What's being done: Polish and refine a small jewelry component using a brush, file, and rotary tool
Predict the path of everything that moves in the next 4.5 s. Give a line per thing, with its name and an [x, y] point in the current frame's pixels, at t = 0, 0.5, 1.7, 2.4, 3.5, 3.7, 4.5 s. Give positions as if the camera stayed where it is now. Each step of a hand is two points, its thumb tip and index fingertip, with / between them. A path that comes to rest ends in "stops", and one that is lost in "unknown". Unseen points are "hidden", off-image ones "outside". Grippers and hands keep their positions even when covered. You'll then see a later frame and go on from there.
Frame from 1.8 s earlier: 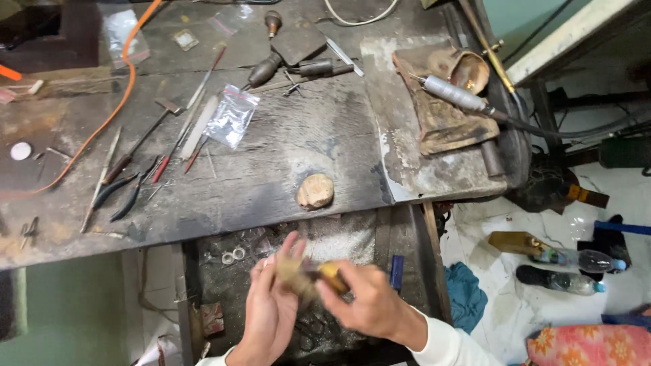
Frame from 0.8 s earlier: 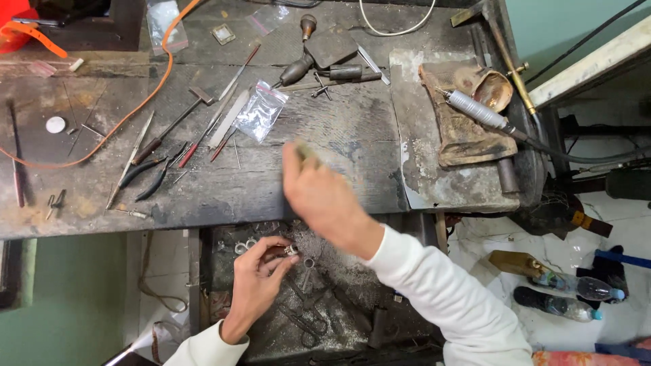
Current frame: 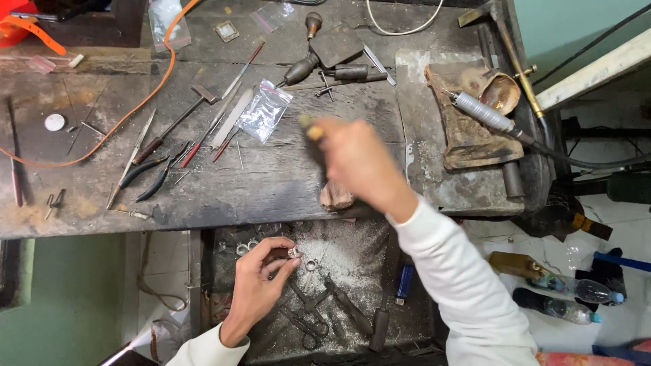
wide paintbrush with short yellow handle: [311, 129] [297, 222] [380, 148] [370, 147] stops
silver ring: [294, 252] [289, 250] [309, 203] stops
large file with thick dark handle: [339, 76] [339, 76] [339, 76] [339, 76] [408, 74] [380, 87] [198, 182]
left hand: [298, 261]/[295, 249] [293, 259]/[291, 247] [314, 212]/[301, 213] [283, 189]/[271, 170] [304, 25]/[300, 10] [250, 40]/[237, 28] [208, 119]/[208, 113]
right hand: [339, 152]/[307, 134] [341, 239]/[303, 217] [387, 159]/[401, 132] [375, 83]/[356, 60] [423, 89]/[433, 77] [382, 114]/[376, 113] [189, 203]/[191, 154]

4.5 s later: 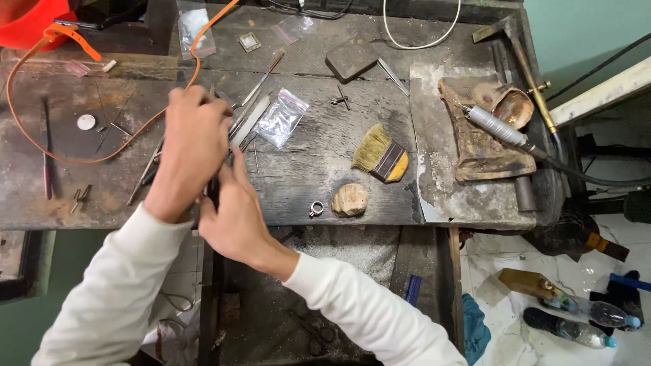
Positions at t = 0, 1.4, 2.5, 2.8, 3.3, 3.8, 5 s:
wide paintbrush with short yellow handle: [381, 156] [381, 156] [381, 156] [386, 154] [390, 140] stops
silver ring: [316, 208] [316, 208] [323, 200] [374, 174] [365, 179] [368, 183] [366, 189]
slim flat file with red handle: hidden [404, 221] [413, 218] [420, 193] [431, 150] [403, 227] [388, 217]
large file with thick dark handle: [216, 181] [205, 146] stops
small clear zip bag with shiny contents: [281, 118] [293, 108] [301, 282] stops
left hand: [228, 122]/[229, 117] [303, 123]/[293, 93] [301, 213]/[323, 195] [374, 182]/[383, 169] [366, 185]/[371, 172] [365, 186]/[374, 176] [368, 194]/[374, 186]
right hand: [208, 200]/[212, 154] [383, 251]/[366, 249] [410, 246]/[398, 243] [387, 188]/[412, 144] [419, 169]/[426, 170] [417, 251]/[413, 237] [398, 240]/[396, 227]

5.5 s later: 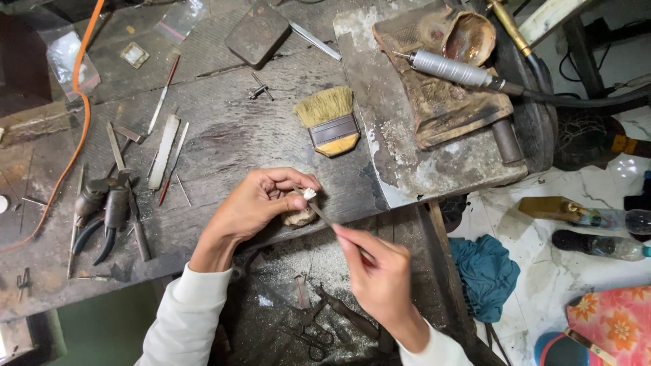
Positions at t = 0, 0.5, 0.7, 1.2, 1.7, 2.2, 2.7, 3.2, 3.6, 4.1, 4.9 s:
slim flat file with red handle: [328, 220] [308, 197] [339, 232] [323, 210] [311, 194] [333, 225] [337, 231] [325, 206] [323, 213] [312, 198] [312, 197]
right hand: [340, 243]/[334, 229] [325, 216]/[312, 209] [360, 256]/[350, 248] [344, 229]/[332, 222] [326, 213]/[320, 204] [339, 240]/[332, 226] [354, 254]/[344, 246] [343, 224]/[331, 223] [338, 233]/[328, 229] [329, 218]/[319, 216] [326, 218]/[322, 210]

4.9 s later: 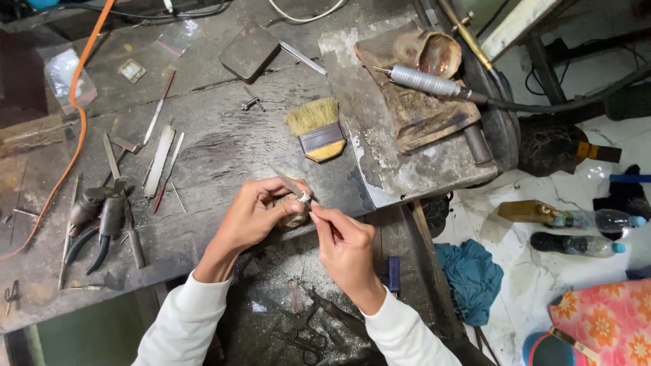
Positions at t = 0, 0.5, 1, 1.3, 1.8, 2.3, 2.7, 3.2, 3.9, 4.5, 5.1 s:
slim flat file with red handle: [302, 197] [322, 228] [324, 230] [320, 230] [324, 225] [297, 199] [298, 199] [322, 228] [300, 205] [294, 196] [322, 222]
right hand: [316, 217]/[312, 209] [330, 248]/[324, 240] [332, 252]/[328, 242] [333, 249]/[324, 239] [330, 242]/[326, 231] [311, 222]/[306, 215] [316, 214]/[304, 211] [331, 247]/[324, 241] [323, 226]/[313, 215] [316, 213]/[304, 205] [335, 242]/[324, 233]

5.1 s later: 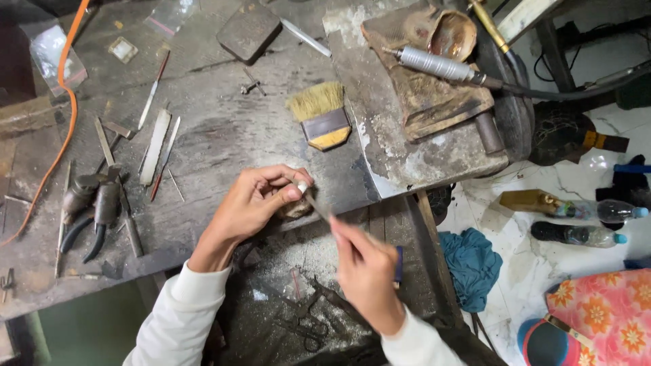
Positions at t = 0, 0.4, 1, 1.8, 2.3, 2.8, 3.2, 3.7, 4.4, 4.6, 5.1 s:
slim flat file with red handle: [325, 213] [317, 200] [317, 207] [326, 226] [329, 212] [307, 186] [306, 187] [327, 220] [308, 189] [331, 218] [307, 187]
right hand: [339, 235]/[328, 225] [333, 220]/[328, 210] [329, 231]/[325, 214] [342, 248]/[331, 238] [336, 229]/[332, 218] [324, 203]/[315, 193] [322, 207]/[316, 198] [335, 241]/[327, 227] [319, 210]/[309, 202] [341, 232]/[331, 225] [323, 205]/[319, 192]

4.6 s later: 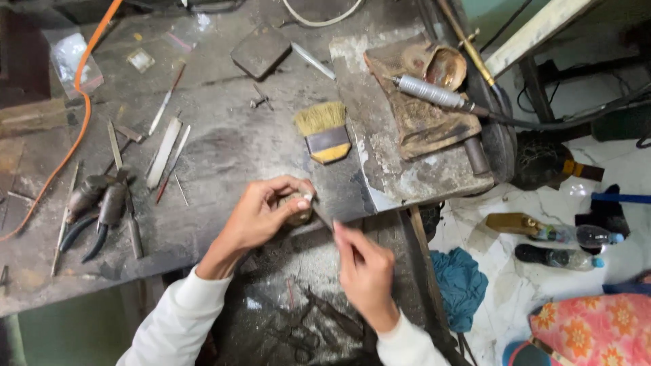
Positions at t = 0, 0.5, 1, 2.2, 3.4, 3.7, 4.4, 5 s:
slim flat file with red handle: [329, 225] [307, 195] [353, 222] [338, 225] [336, 220] [337, 223] [337, 220] [346, 221]
left hand: [309, 203]/[312, 194] [308, 202]/[312, 192] [301, 192]/[319, 191] [313, 212]/[313, 197] stops
right hand: [338, 238]/[329, 232] [322, 212]/[319, 200] [370, 248]/[364, 228] [357, 240]/[344, 226] [356, 235]/[339, 217] [353, 242]/[345, 221] [352, 236]/[345, 218] [358, 238]/[353, 221]

